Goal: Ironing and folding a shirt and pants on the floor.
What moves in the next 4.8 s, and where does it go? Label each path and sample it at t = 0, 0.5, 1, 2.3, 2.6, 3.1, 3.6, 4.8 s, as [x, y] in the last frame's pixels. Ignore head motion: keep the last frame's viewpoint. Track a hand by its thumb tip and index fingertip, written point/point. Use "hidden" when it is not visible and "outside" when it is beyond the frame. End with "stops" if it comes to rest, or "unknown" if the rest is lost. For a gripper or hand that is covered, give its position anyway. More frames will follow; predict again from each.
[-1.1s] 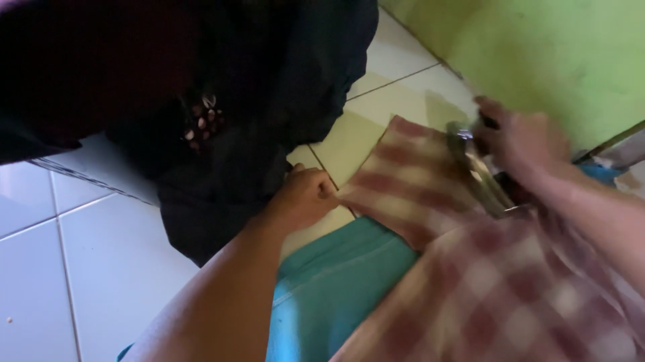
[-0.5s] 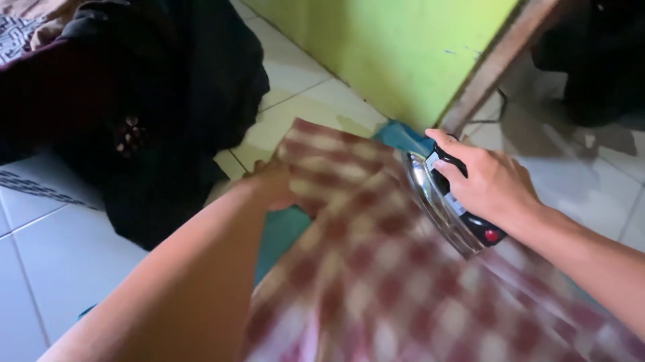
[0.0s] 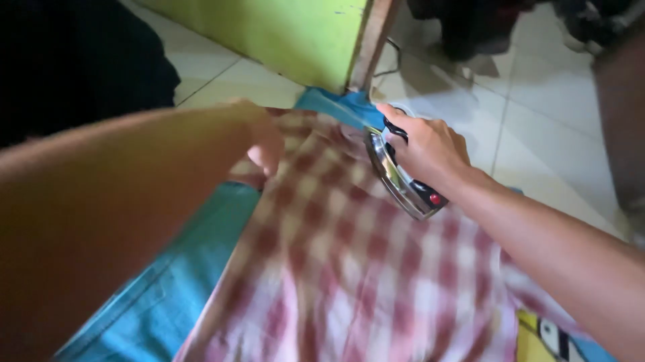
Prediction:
black and chrome clothes iron: [405, 171] [388, 255] [336, 313] [402, 276] [332, 314] [385, 252] [369, 312] [494, 291]
left hand: [288, 183]/[278, 173] [253, 281]/[246, 269] [228, 304]/[245, 249] [197, 319]/[204, 279] [186, 318]/[196, 279] [183, 321]/[193, 279] [180, 314]/[183, 273] [247, 323]/[255, 279]
right hand: [390, 136]/[382, 104] [376, 218]/[363, 176] [321, 284]/[313, 242] [385, 252]/[380, 214] [326, 308]/[314, 268] [370, 232]/[367, 200] [362, 308]/[355, 269] [479, 262]/[484, 230]

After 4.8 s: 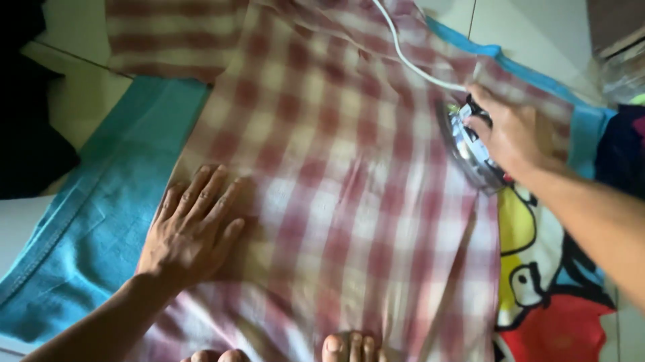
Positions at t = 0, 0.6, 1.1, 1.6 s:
black and chrome clothes iron: [476, 144] [436, 190] [365, 183] [358, 117]
left hand: [237, 220]/[234, 176] [223, 209]/[212, 168] [176, 211]/[158, 168] [173, 217]/[152, 174]
right hand: [461, 119]/[465, 83] [428, 184]/[423, 147] [354, 176]/[338, 142] [337, 101]/[327, 65]

